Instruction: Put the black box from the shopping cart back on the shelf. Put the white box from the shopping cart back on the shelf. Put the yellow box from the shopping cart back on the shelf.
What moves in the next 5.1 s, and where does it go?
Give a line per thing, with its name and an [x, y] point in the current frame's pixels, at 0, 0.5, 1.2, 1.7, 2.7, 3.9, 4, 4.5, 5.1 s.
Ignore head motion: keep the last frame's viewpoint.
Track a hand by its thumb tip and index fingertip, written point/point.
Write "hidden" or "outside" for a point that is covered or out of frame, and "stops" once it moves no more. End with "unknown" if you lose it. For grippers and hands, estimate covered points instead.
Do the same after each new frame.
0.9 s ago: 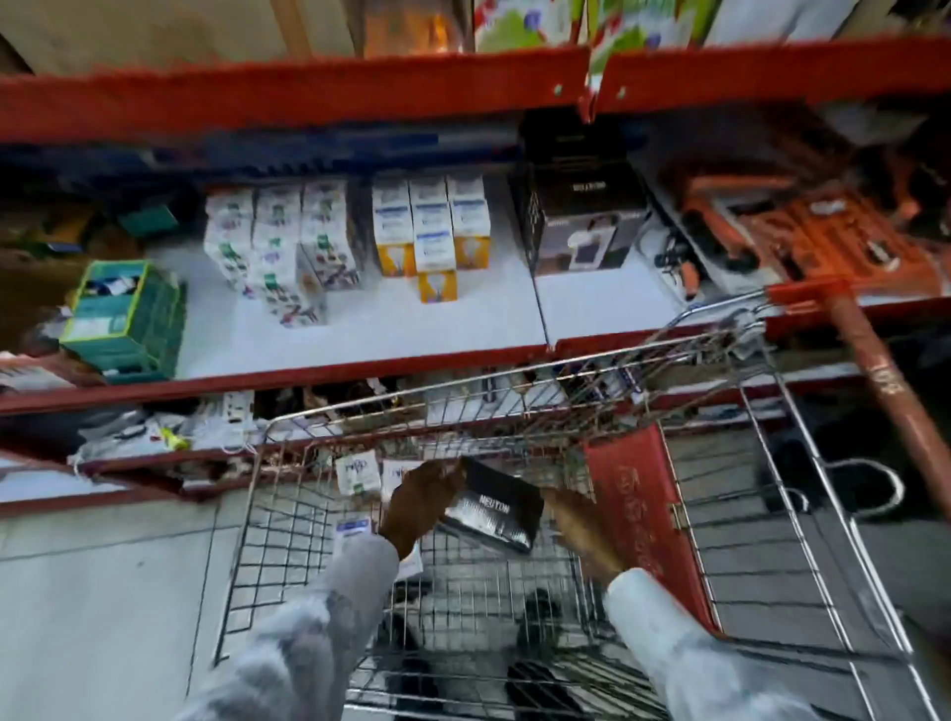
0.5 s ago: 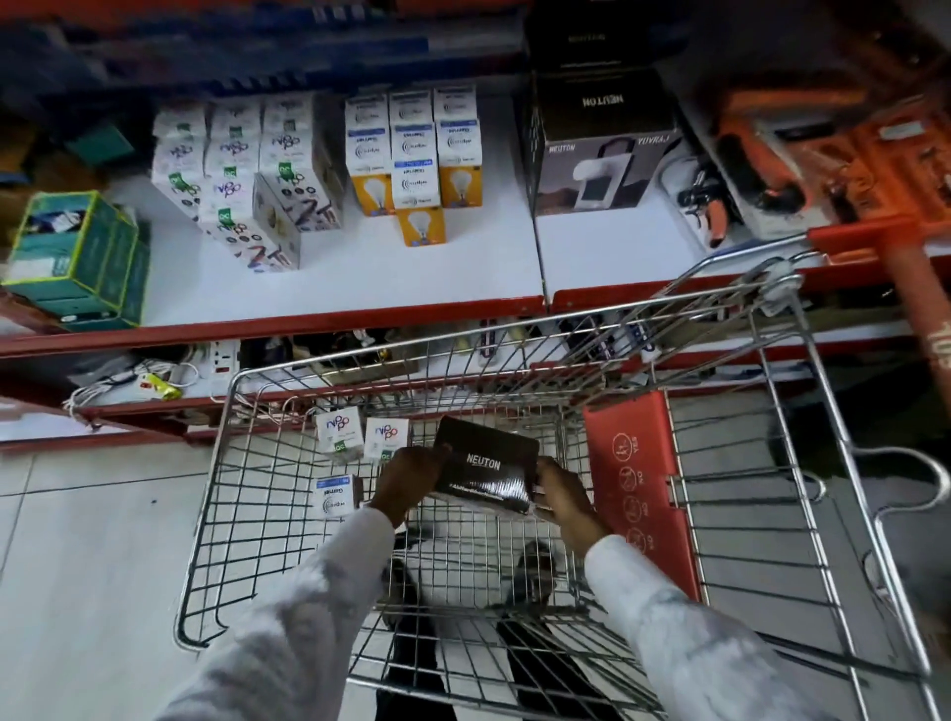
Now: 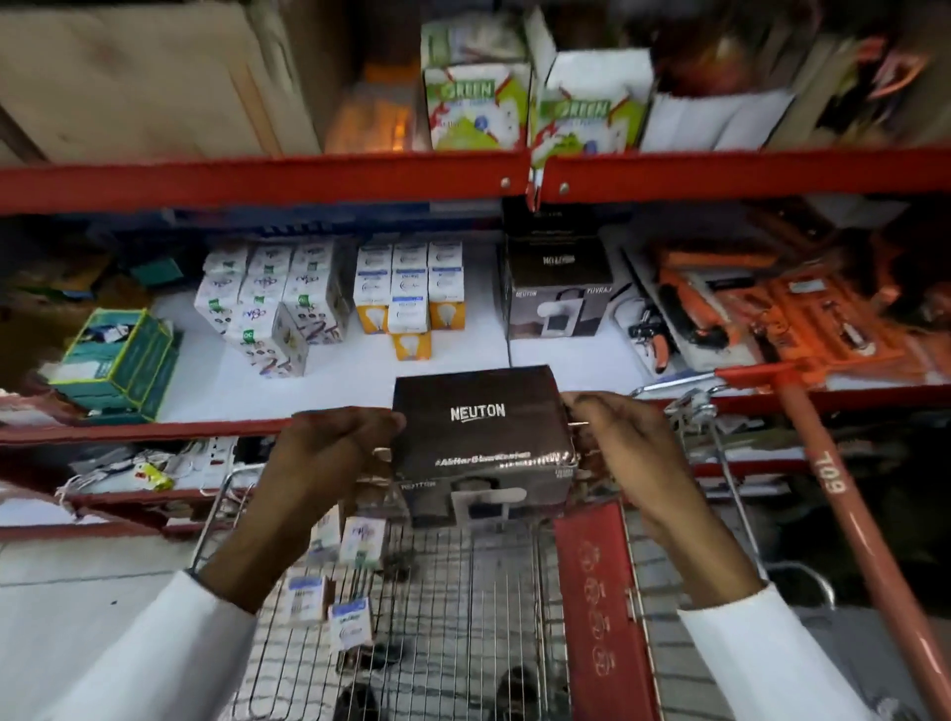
black Neuton box: [480, 443] [563, 335] [571, 342] stops
white Nigo bulb box: [325, 531] [325, 531] [325, 531] [325, 531] [171, 345] [212, 340] stops
white Nigo bulb box: [363, 541] [363, 541] [363, 541] [363, 541] [302, 341] stops
yellow and white bulb box: [306, 598] [306, 598] [306, 598] [306, 598] [306, 598] [306, 598] [306, 598] [311, 592] [321, 339]
yellow and white bulb box: [351, 626] [351, 626] [351, 626] [351, 626] [351, 626] [351, 626] [351, 626] [355, 609] [421, 351]
left hand: [394, 422]/[407, 429] [532, 323]/[520, 315] [340, 469]/[346, 443] [314, 552]/[324, 502] [173, 382]/[172, 320] [251, 547]/[275, 503] [276, 585]/[300, 530] [279, 612]/[305, 564] [316, 365]/[313, 306]
right hand: [572, 397]/[548, 405] [617, 308]/[608, 329] [473, 461]/[481, 408] [354, 569]/[359, 509] [283, 372]/[290, 307] [336, 528]/[334, 491] [344, 591]/[347, 536] [346, 636]/[355, 584] [407, 377]/[421, 322]

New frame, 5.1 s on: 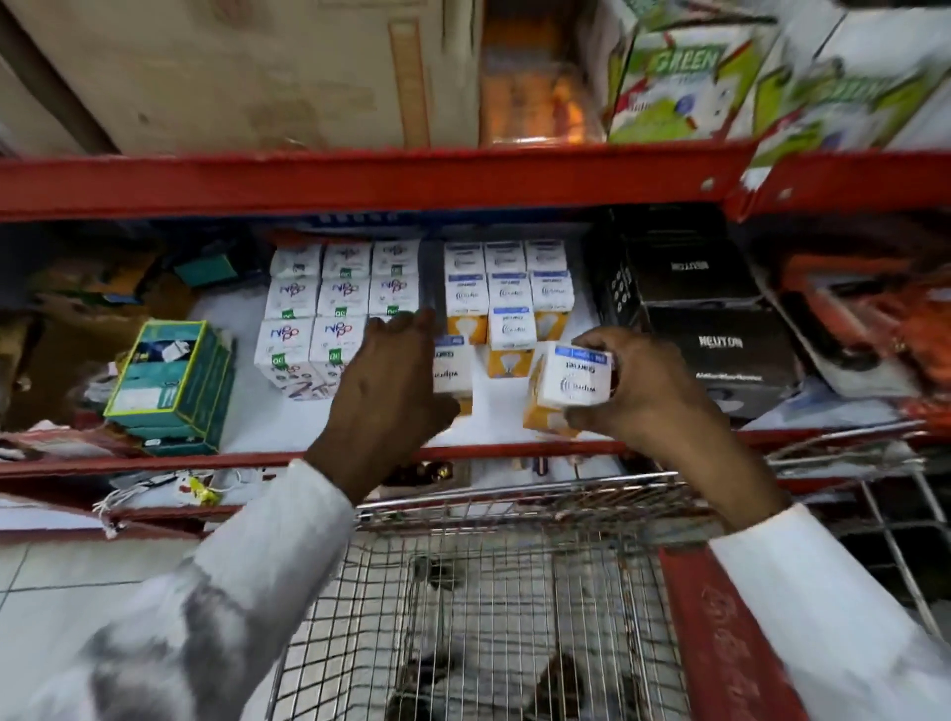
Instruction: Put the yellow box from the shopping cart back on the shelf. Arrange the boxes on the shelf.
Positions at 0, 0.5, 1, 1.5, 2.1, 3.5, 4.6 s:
yellow and white bulb box: [450, 373] [480, 343] [477, 338] [475, 342] [475, 342] [470, 341] [459, 342]
yellow and white bulb box: [568, 387] [559, 340] [556, 337] [562, 338] [562, 338] [557, 337] [540, 337]
left hand: [450, 408]/[440, 331] [474, 360]/[467, 315] [468, 359]/[472, 318] [637, 392]/[614, 376] [683, 390]/[659, 371] [479, 328]/[477, 358] [275, 350]/[256, 358]
right hand: [564, 425]/[572, 352] [567, 356]/[562, 308] [561, 359]/[557, 302] [730, 366]/[745, 331] [774, 376]/[771, 352] [562, 331]/[555, 344] [396, 349]/[412, 359]

